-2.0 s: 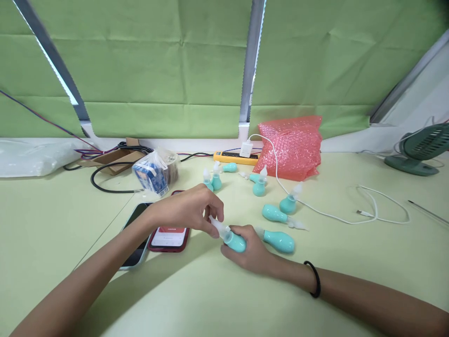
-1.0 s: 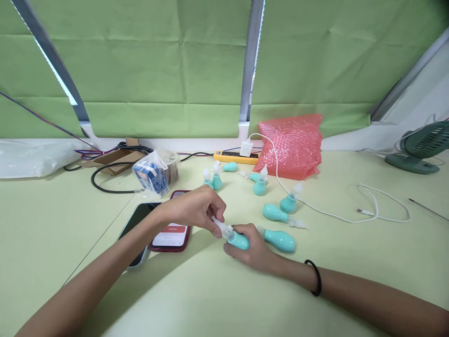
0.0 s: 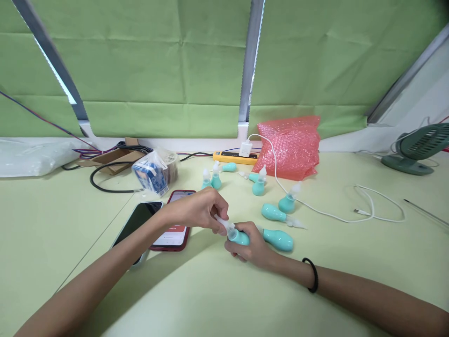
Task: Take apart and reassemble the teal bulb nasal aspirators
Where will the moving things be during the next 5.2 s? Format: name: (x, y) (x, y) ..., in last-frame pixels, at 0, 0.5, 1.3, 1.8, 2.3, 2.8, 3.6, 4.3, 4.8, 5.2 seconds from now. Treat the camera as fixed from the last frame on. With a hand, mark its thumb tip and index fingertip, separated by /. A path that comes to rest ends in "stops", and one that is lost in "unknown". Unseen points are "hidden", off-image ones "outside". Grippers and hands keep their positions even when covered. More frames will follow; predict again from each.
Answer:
teal bulb nasal aspirator: (236, 235) (238, 224) (217, 195) stops
teal bulb nasal aspirator: (276, 240) (276, 240) (275, 238) (243, 197) stops
teal bulb nasal aspirator: (228, 168) (228, 168) (228, 168) (228, 168) (228, 168) (228, 168) (231, 157) (231, 162) (223, 175) (223, 175)
left hand: (227, 234)/(221, 229) (236, 219)/(236, 210) (219, 188)/(223, 177) (217, 183)/(219, 175) (221, 187)/(223, 183) (213, 171)/(216, 170) (230, 161)/(229, 161) (244, 165)/(241, 165) (241, 162)/(239, 161) (260, 162)/(259, 161)
right hand: (227, 245)/(233, 247) (227, 235)/(230, 233) (259, 227)/(259, 227) (244, 195)/(243, 187) (276, 215)/(273, 208) (283, 217)/(272, 215) (269, 205)/(266, 214) (268, 209)/(266, 216) (276, 203)/(272, 210) (267, 200)/(264, 210)

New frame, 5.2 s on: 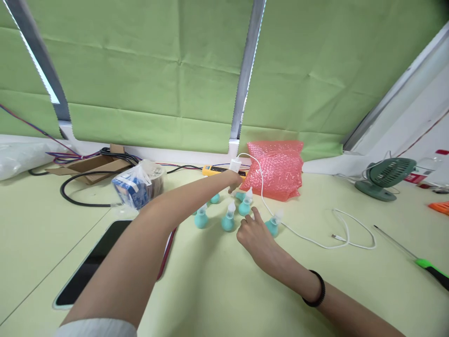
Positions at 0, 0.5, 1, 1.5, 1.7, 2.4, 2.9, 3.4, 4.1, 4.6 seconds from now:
teal aspirator bulb: hidden hidden hidden (252, 259) (249, 251) (231, 311) (232, 316) (236, 313) (243, 304) (250, 293)
teal bulb nasal aspirator: (239, 195) (227, 175) (214, 202) (215, 217) stops
white silicone nozzle tip: hidden hidden hidden (259, 238) (257, 232) (232, 299) (215, 304) (206, 291) (206, 283) (216, 279)
clear plastic aspirator chamber: hidden hidden hidden hidden hidden hidden (224, 311) (216, 297) (220, 287) (230, 272)
left hand: (246, 188)/(246, 186) (234, 175)/(236, 170) (215, 199)/(220, 195) (227, 198)/(230, 189) (243, 320)/(252, 307) (218, 332)/(212, 300) (216, 302)/(206, 330) (203, 276)/(200, 312) (204, 273)/(213, 299) (214, 285)/(223, 265)
right hand: (250, 232)/(247, 242) (253, 234)/(247, 240) (257, 244)/(246, 249) (260, 260)/(259, 252) (252, 260)/(255, 238) (227, 327)/(218, 316) (229, 329)/(217, 329) (228, 314)/(221, 295) (234, 302)/(231, 287) (238, 290)/(239, 278)

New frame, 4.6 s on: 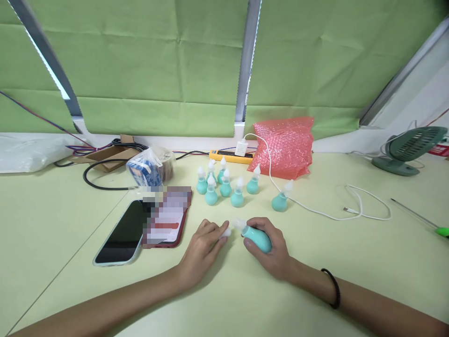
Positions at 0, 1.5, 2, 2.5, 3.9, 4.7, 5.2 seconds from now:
teal aspirator bulb: (258, 240) (256, 239) (255, 243) (256, 234) (253, 232) (250, 237) (246, 247)
white silicone nozzle tip: (227, 232) (214, 224) (219, 229) (224, 226) (213, 219) (210, 215) (210, 215)
clear plastic aspirator chamber: (239, 226) (235, 228) (233, 231) (243, 221) (241, 224) (234, 229) (229, 238)
left hand: (225, 236)/(233, 222) (213, 216)/(214, 229) (221, 226)/(223, 227) (220, 220)/(224, 222) (212, 222)/(218, 217) (219, 233)/(224, 223) (223, 240)/(230, 236)
right hand: (248, 239)/(248, 229) (245, 240)/(243, 230) (245, 243)/(241, 232) (245, 235)/(250, 218) (237, 233)/(242, 233) (240, 240)/(236, 232) (237, 248)/(231, 237)

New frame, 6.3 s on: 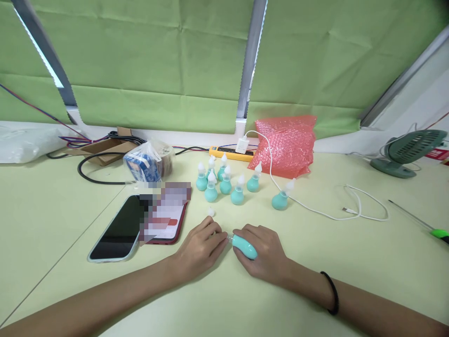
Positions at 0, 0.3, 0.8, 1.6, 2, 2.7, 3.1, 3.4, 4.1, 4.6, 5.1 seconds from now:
teal aspirator bulb: (245, 247) (245, 248) (245, 248) (245, 247) (248, 244) (253, 234) (250, 248) (247, 259) (250, 248) (256, 217) (255, 212)
clear plastic aspirator chamber: (229, 239) (228, 239) (229, 240) (229, 239) (227, 235) (232, 226) (227, 241) (224, 255) (225, 258) (223, 229) (217, 223)
left hand: (226, 238)/(230, 241) (227, 241)/(230, 240) (225, 239)/(231, 242) (223, 239)/(226, 243) (217, 228)/(219, 234) (220, 233)/(222, 236) (235, 254)/(229, 237) (235, 263)/(222, 261) (228, 262)/(223, 266) (224, 234)/(226, 223) (212, 228)/(224, 214)
right hand: (238, 246)/(233, 236) (237, 248)/(233, 237) (238, 247)/(234, 237) (238, 247)/(234, 237) (240, 244)/(236, 236) (242, 236)/(239, 228) (237, 255)/(232, 240) (235, 269)/(228, 255) (245, 262)/(236, 258) (251, 214)/(249, 207) (251, 210)/(249, 202)

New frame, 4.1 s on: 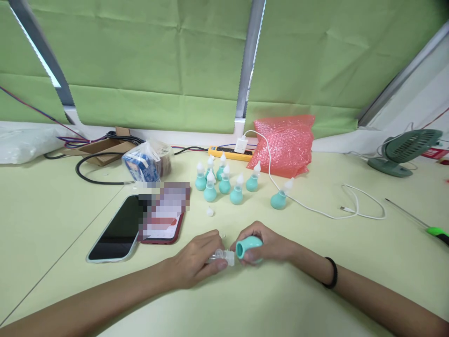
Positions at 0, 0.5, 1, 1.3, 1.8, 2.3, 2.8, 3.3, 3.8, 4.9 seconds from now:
teal aspirator bulb: (249, 247) (255, 216) (253, 211) (248, 210) stops
teal aspirator bulb: (279, 200) (279, 200) (279, 200) (279, 200) (279, 200) (279, 200) (260, 258) hidden hidden (255, 249)
clear plastic aspirator chamber: (224, 256) (222, 229) (216, 222) (216, 222) (215, 221) stops
white silicone nozzle tip: (288, 184) (288, 184) (288, 184) (288, 184) (288, 184) (288, 184) (248, 259) (234, 269) (225, 248) hidden
clear plastic aspirator chamber: (285, 190) (285, 190) (285, 190) (285, 190) (285, 190) (285, 190) (257, 260) (244, 270) (246, 279) (238, 240)
left hand: (227, 260)/(222, 265) (223, 233)/(225, 223) (211, 228)/(223, 213) (212, 229)/(224, 216) (225, 238)/(229, 223) (212, 231)/(222, 226) (231, 259)/(224, 247) (237, 282)/(226, 274) (228, 246)/(226, 250) (230, 239)/(239, 233)
right hand: (244, 261)/(235, 257) (250, 213)/(248, 206) (250, 210)/(248, 202) (249, 209)/(246, 200) (252, 212)/(257, 198) (275, 186)/(288, 175) (248, 237)/(253, 246) (250, 264)/(245, 266) (232, 280)/(246, 275) (241, 247)/(244, 243)

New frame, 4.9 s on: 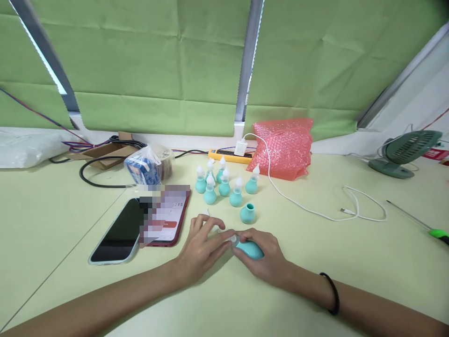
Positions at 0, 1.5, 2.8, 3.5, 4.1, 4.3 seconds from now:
teal aspirator bulb: (250, 250) (251, 248) (246, 254) (249, 259) (244, 272) (244, 277)
clear plastic aspirator chamber: (234, 241) (233, 246) (229, 246) (227, 255) (223, 266) (224, 262)
left hand: (227, 241)/(236, 234) (225, 242)/(228, 246) (210, 217)/(211, 220) (233, 261)/(224, 259) (235, 265)/(215, 278) (231, 247)/(213, 271)
right hand: (238, 248)/(240, 245) (240, 244)/(236, 245) (236, 254)/(237, 251) (235, 269)/(236, 256) (228, 292)/(240, 285) (231, 296)/(234, 282)

